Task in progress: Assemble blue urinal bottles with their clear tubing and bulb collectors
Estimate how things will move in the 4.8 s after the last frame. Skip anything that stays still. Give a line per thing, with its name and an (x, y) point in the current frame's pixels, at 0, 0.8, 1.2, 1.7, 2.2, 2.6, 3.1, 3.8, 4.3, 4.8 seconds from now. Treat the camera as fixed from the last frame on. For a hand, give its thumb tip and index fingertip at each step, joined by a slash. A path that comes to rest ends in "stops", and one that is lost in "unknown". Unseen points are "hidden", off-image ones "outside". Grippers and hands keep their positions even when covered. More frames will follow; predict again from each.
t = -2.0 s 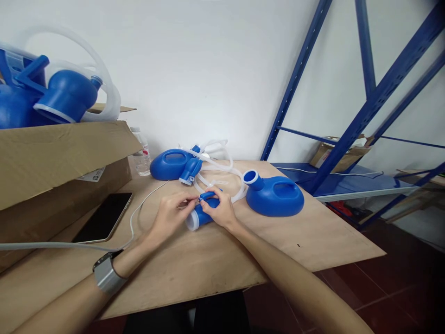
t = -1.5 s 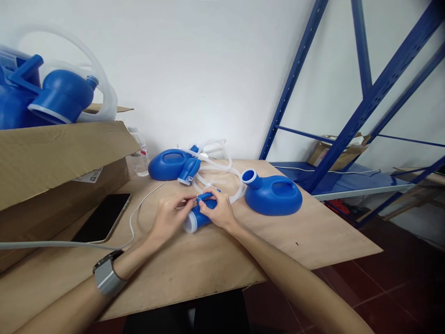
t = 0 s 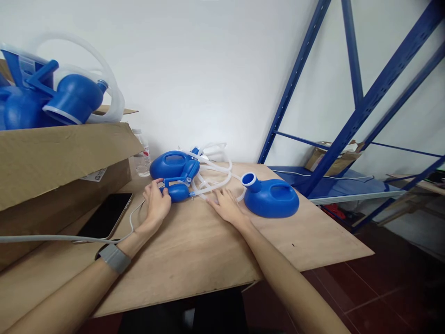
blue urinal bottle with handle: (271, 199) (271, 199) (271, 199) (275, 199) (265, 198) (252, 195) (251, 197) (247, 198) (236, 201) (235, 203)
blue bulb collector with handle: (177, 192) (163, 181) (159, 185) stops
clear corrugated tube with cap: (214, 192) (209, 187) (212, 191) (226, 193) (234, 177) (226, 175) (227, 177) (223, 175) (223, 171) (224, 171)
left hand: (165, 188)/(163, 180) (185, 196)/(188, 184) (183, 198)/(187, 182) (218, 192)/(220, 186) (231, 178)/(235, 175) (234, 177)/(227, 172) (235, 178)/(231, 172) (232, 180)/(229, 175) (222, 179)/(217, 183) (223, 180)/(216, 178)
right hand: (209, 199)/(211, 192) (212, 193)/(209, 191) (220, 196)/(213, 192) (251, 197)/(260, 173) (248, 193)/(252, 183) (239, 205)/(237, 177) (248, 206)/(237, 181) (240, 206)/(231, 181) (222, 204)/(221, 183) (222, 185)/(220, 183)

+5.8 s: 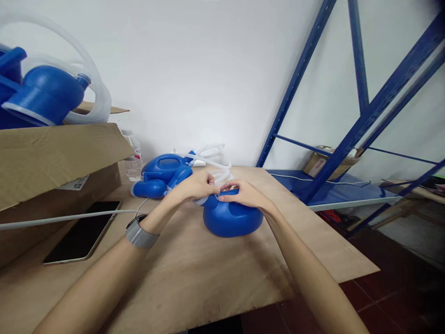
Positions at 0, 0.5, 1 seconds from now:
clear corrugated tube with cap: (218, 180) (219, 179) (197, 189)
left hand: (218, 192)/(211, 190) (217, 190)/(211, 190) (244, 255)/(240, 250)

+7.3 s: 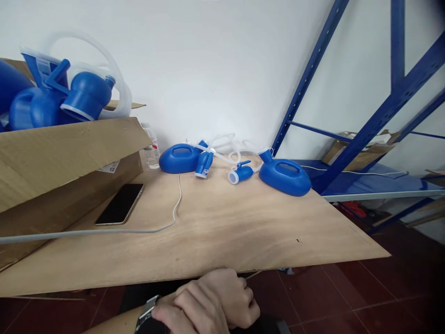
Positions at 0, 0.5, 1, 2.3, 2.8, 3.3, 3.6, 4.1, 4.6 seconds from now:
blue urinal bottle with handle: (179, 159) (179, 159) (179, 159) (181, 157) (179, 178) stops
blue bulb collector with handle: (204, 163) (204, 163) (204, 163) (200, 165) (214, 178) (211, 179) (206, 181) (213, 177) (211, 179)
clear corrugated tube with cap: (221, 148) (221, 148) (221, 148) (221, 148) (223, 154) (222, 156) (219, 158) (222, 155) (222, 154)
clear round lid with strap: (201, 174) (201, 174) (201, 174) (195, 175) (210, 191) (204, 194) (197, 194) (201, 196) (205, 201)
left hand: (251, 322)/(261, 307) (247, 304)/(245, 306) (237, 279)/(239, 285) (178, 148)/(179, 145) (183, 160)/(181, 159) (201, 179)/(202, 172) (208, 199)/(198, 182) (201, 207)/(206, 192) (205, 205)/(199, 199)
right hand: (141, 325)/(152, 307) outside/(158, 283) (174, 320)/(172, 293) (201, 177)/(208, 158) (219, 167)/(224, 167) (220, 170)/(226, 179) (220, 171)/(215, 175) (223, 170)/(225, 174) (223, 171)/(218, 175)

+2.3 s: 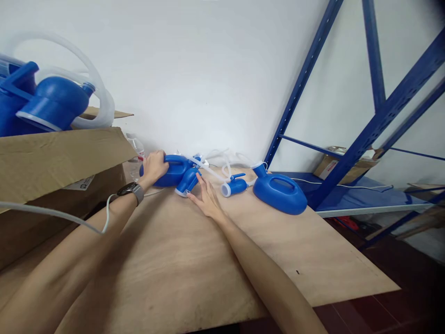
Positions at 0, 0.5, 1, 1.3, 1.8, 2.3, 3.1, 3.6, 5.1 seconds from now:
blue urinal bottle with handle: (169, 171) (163, 196) (163, 196) (162, 196) (162, 196) (162, 196) (162, 196) (162, 196) (177, 193)
blue bulb collector with handle: (188, 181) (203, 196) (199, 199) (192, 202) (202, 196) (200, 199) (199, 198) (196, 200) (219, 196)
clear corrugated tube with cap: (212, 166) (213, 171) (212, 173) (208, 175) (213, 171) (212, 170) (210, 170) (211, 171) (223, 167)
clear round lid with strap: (182, 193) (198, 211) (190, 216) (182, 217) (188, 219) (192, 224) (182, 243) stops
white plastic ring: hidden hidden hidden hidden (194, 205) (192, 209) (192, 212) (186, 212) (184, 228)
left hand: (166, 161)/(167, 158) (169, 177)/(166, 174) (187, 199)/(190, 190) (195, 223)/(184, 201) (187, 232)/(193, 212) (191, 229)/(186, 221) (191, 217)/(184, 222) (194, 220)/(192, 218) (167, 190)/(160, 175)
right hand: (189, 195)/(197, 173) (209, 184)/(215, 183) (210, 188)/(216, 198) (209, 189)/(205, 193) (213, 188)/(215, 191) (213, 188)/(209, 192) (211, 190)/(207, 192) (210, 191)/(201, 194) (222, 187)/(226, 171)

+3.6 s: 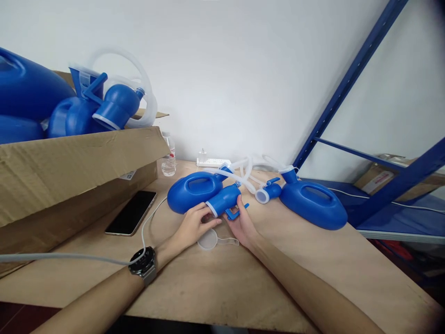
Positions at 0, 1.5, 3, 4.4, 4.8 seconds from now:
blue urinal bottle with handle: (193, 191) (205, 190) (201, 196) stops
blue bulb collector with handle: (225, 199) (247, 198) (259, 209) stops
clear corrugated tube with cap: (241, 173) (253, 168) (247, 168) (247, 198) (247, 198)
white plastic ring: (211, 209) (209, 224) stops
left hand: (222, 219)/(218, 216) (196, 187)/(190, 172) (188, 189)/(188, 175) (184, 188)/(185, 176) (185, 188)/(185, 177)
right hand: (238, 192)/(228, 193) (250, 189)/(255, 173) (245, 144)/(238, 150) (228, 167)/(233, 180) (227, 171)/(236, 180)

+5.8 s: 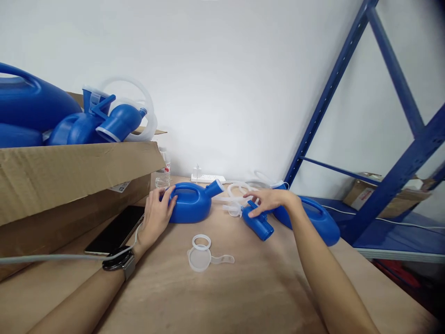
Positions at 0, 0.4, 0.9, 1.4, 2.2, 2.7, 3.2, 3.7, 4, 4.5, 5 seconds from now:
blue urinal bottle with handle: (189, 203) (194, 193) stops
blue bulb collector with handle: (257, 221) (246, 224) (226, 225) (228, 225) (194, 218) (196, 220) (195, 222) (195, 225) (192, 229) (191, 229) (210, 205)
white plastic ring: (202, 242) (202, 242) (202, 243) (204, 233) (178, 220) (183, 222) (181, 225) (181, 232) (177, 232) (176, 232) (195, 211)
left hand: (176, 198)/(176, 188) (189, 215)/(193, 205) (202, 255)/(208, 230) (199, 230)/(208, 228) (179, 205)/(189, 197) (183, 214)/(186, 191) (176, 203)/(185, 190) (181, 200)/(188, 194) (181, 199)/(191, 200) (183, 199)/(195, 192) (205, 215)/(196, 202)
right hand: (249, 214)/(242, 198) (241, 204)/(237, 199) (229, 201)/(224, 193) (245, 229)/(218, 227) (189, 233)/(191, 203) (189, 235)/(188, 207) (191, 235)/(188, 210) (190, 237)/(186, 214) (188, 240)/(185, 217) (185, 241)/(185, 216) (220, 219)/(223, 212)

